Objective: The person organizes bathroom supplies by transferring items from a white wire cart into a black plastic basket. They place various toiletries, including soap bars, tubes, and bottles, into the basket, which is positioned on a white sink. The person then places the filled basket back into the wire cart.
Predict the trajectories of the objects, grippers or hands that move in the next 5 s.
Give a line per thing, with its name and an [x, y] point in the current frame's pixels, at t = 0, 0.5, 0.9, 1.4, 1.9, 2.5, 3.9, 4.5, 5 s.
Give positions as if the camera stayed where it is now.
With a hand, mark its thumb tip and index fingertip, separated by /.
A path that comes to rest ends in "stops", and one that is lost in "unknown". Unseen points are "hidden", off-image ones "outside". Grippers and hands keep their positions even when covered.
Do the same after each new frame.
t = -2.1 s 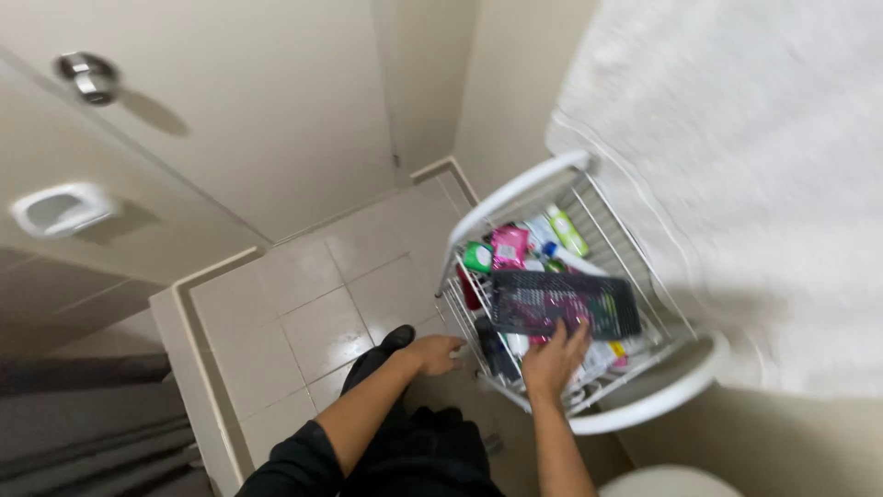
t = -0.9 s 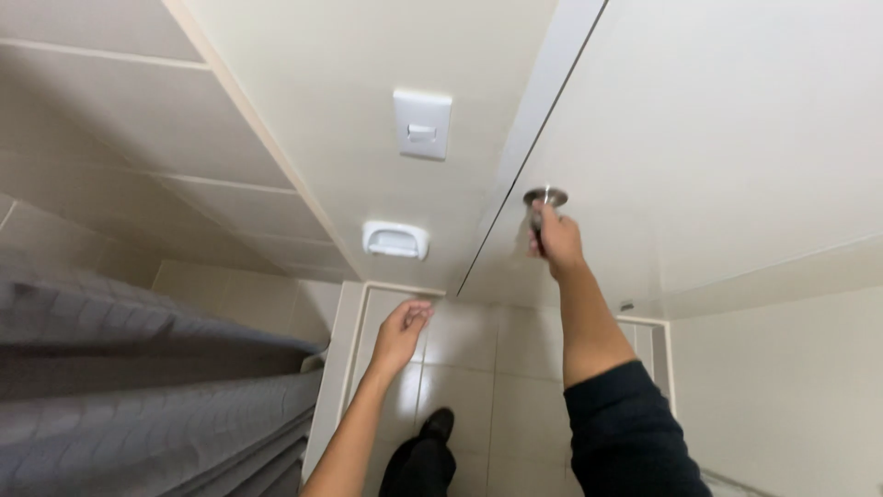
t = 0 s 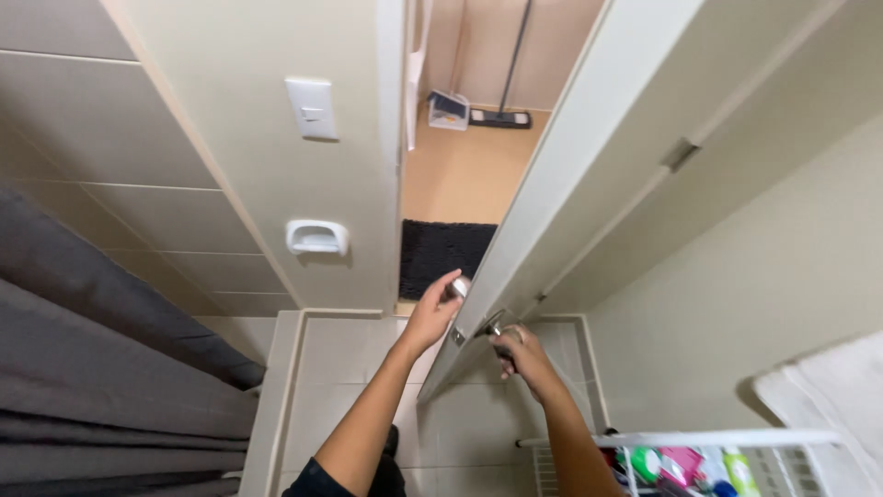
black plastic mesh basket: [670, 453] [670, 453] [670, 422] [658, 451] outside outside [658, 493] outside outside
white door with metal knob: [559, 221] [586, 248] [581, 247] [508, 294] stops
left hand: [457, 299]/[456, 272] [503, 333]/[501, 313] [538, 338]/[529, 303] [543, 421]/[536, 404] outside/[623, 468] outside [507, 437]/[498, 433] outside outside
right hand: [495, 337]/[496, 340] [543, 360]/[563, 326] [617, 435]/[639, 433] [623, 471]/[637, 476] outside outside outside outside outside

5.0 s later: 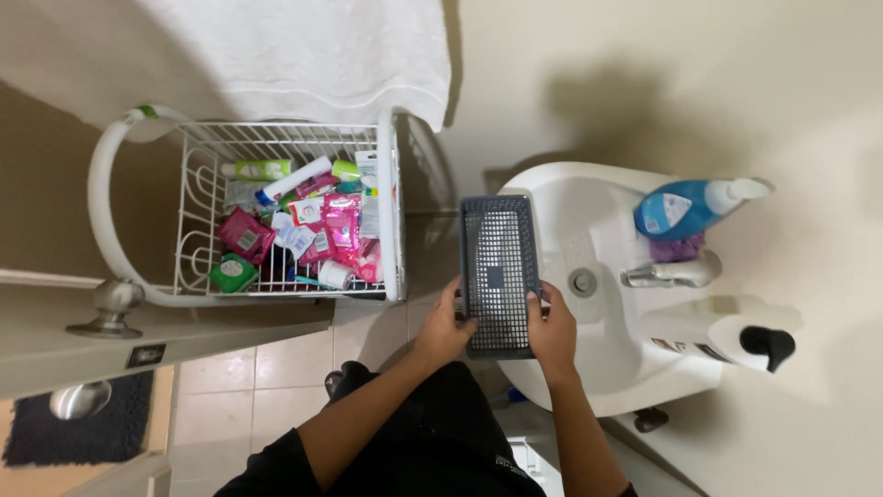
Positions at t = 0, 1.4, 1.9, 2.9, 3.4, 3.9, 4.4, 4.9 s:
black plastic mesh basket: [499, 276] [566, 260] [574, 236] [547, 226] stops
pink floral sachet with yellow stripe: [341, 222] [341, 222] [341, 222] [341, 222] [341, 222] [332, 207] [323, 262] [445, 250]
left hand: [473, 319]/[457, 271] [505, 282]/[482, 250] [514, 216]/[509, 196] [381, 329]/[384, 335] [229, 353]/[237, 336] [199, 360]/[208, 348] [248, 299]/[235, 255] [404, 250]/[398, 223]
right hand: [532, 292]/[539, 280] [555, 295]/[557, 295] [553, 266]/[554, 266] [402, 332]/[399, 343] [280, 226]/[291, 196] [297, 219]/[301, 200] [268, 252]/[286, 224] [464, 247]/[461, 251]

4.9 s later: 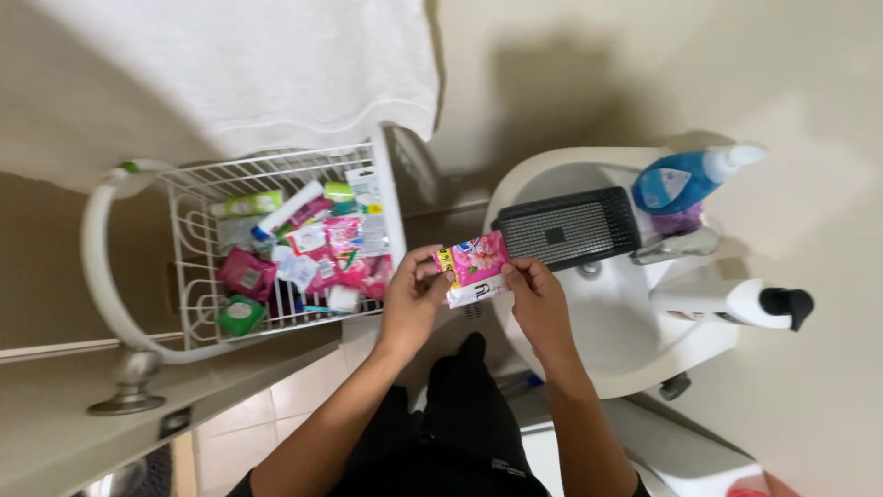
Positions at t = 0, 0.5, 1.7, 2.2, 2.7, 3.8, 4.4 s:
pink floral sachet with yellow stripe: [473, 266] [553, 234] [590, 231] [593, 233] [591, 219] stops
pink floral sachet with yellow stripe: [345, 232] [345, 232] [345, 232] [345, 232] [345, 232] [338, 233] [327, 223]
left hand: [449, 278]/[439, 251] [569, 229]/[565, 213] [567, 246]/[564, 229] [535, 272]/[520, 234] [544, 275]/[525, 233] [348, 244]/[324, 235] [330, 231]/[325, 231]
right hand: [507, 268]/[504, 272] [580, 254]/[586, 233] [575, 246]/[585, 227] [569, 251]/[597, 226] [567, 246]/[586, 222] [385, 373]/[390, 341] [395, 348]/[390, 322]

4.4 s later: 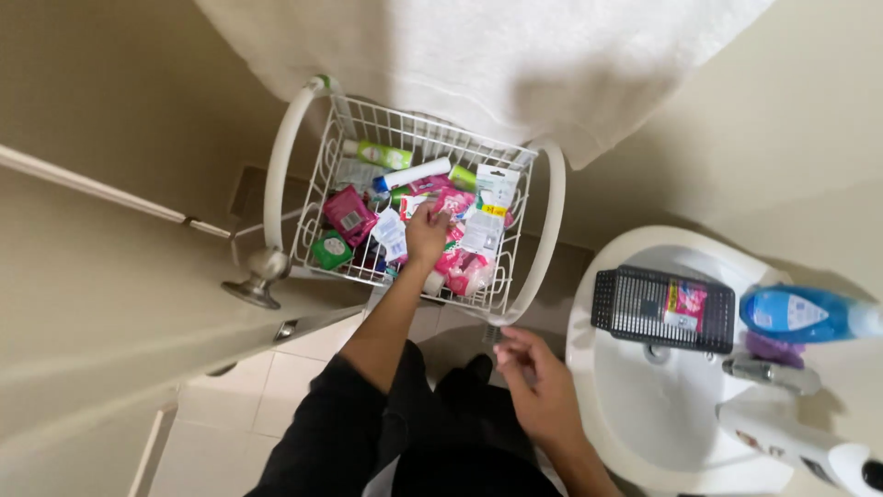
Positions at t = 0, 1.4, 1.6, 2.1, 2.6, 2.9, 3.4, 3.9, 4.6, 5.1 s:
black plastic mesh basket: [664, 309] [664, 309] [664, 309] [664, 309] [664, 309] [664, 309] [664, 309] [664, 309] [680, 340] [694, 329]
pink floral sachet with yellow stripe: [451, 206] [728, 325] [738, 330] [756, 337] [771, 332] [773, 328] [787, 327] [791, 321] [827, 361] [827, 361]
left hand: [449, 214]/[443, 212] [679, 317]/[675, 298] [687, 314]/[678, 303] [694, 319]/[684, 318] [706, 317]/[691, 309] [701, 317]/[681, 303] [702, 309]/[687, 302] [696, 306]/[687, 298] [672, 343]/[685, 311] [647, 330]/[647, 297]
right hand: [504, 360]/[506, 332] [687, 361]/[696, 335] [687, 354]/[685, 336] [686, 355]/[695, 338] [691, 344]/[714, 327] [681, 343]/[707, 328] [684, 340]/[720, 314] [682, 338]/[716, 320] [636, 375]/[658, 351] [683, 369]/[701, 361]

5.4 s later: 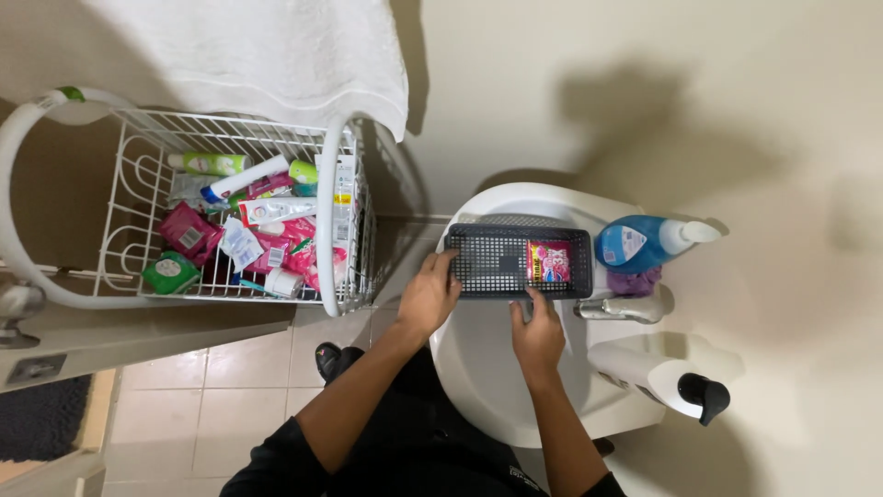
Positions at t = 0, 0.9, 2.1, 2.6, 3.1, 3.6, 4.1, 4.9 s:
black plastic mesh basket: [519, 261] [507, 259] [527, 287] [514, 282] stops
pink and white Dove sachet: [272, 254] [272, 254] [272, 254] [272, 254] [269, 236] [253, 223] [303, 273] [536, 287]
left hand: [454, 280]/[454, 251] [461, 274]/[467, 252] [461, 299]/[454, 264] [316, 352]/[330, 331] [230, 345]/[235, 332] [223, 318]/[234, 313] [282, 272]/[288, 247] [528, 279]/[532, 272]
right hand: [514, 302]/[530, 288] [514, 303]/[527, 291] [534, 329]/[546, 316] [279, 349]/[277, 334] [270, 244]/[280, 223] [246, 236]/[253, 229] [338, 301]/[340, 276] [514, 327]/[524, 308]

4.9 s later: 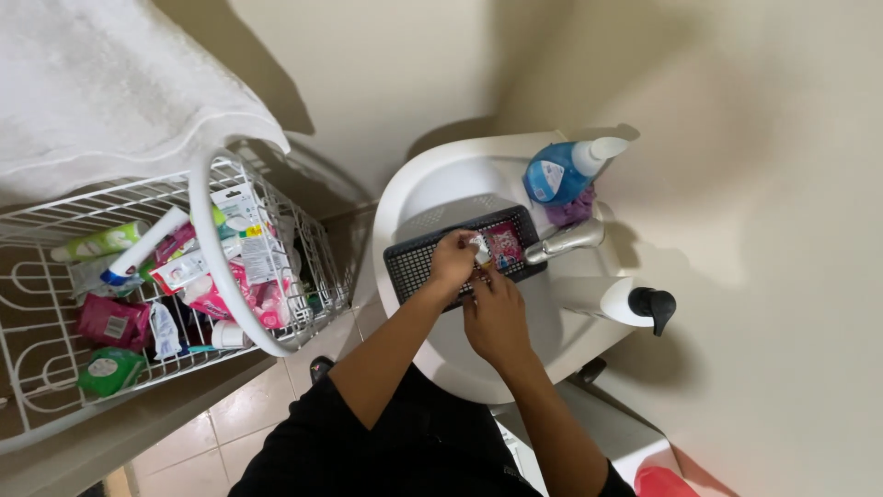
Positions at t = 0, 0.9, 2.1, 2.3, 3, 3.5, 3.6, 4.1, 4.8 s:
pink and white Dove sachet: [481, 251] [505, 248] [498, 243] [497, 244] [448, 251] stops
pink floral sachet with yellow stripe: [174, 242] [174, 242] [174, 242] [174, 242] [174, 242] [174, 242] [174, 242] [107, 261] [231, 284]
left hand: [473, 245]/[476, 236] [486, 254]/[482, 240] [477, 260]/[479, 242] [473, 254]/[474, 238] [173, 337]/[184, 317] [142, 360]/[141, 348] [158, 366]/[157, 355] [138, 369]/[131, 355] [185, 305]/[197, 294]
right hand: [469, 300]/[473, 278] [468, 289]/[481, 263] [482, 273]/[492, 256] [484, 276]/[494, 258] [201, 343]/[186, 322] [141, 290]/[130, 281] [147, 277]/[140, 270] [105, 274]/[102, 257] [237, 287]/[233, 267]

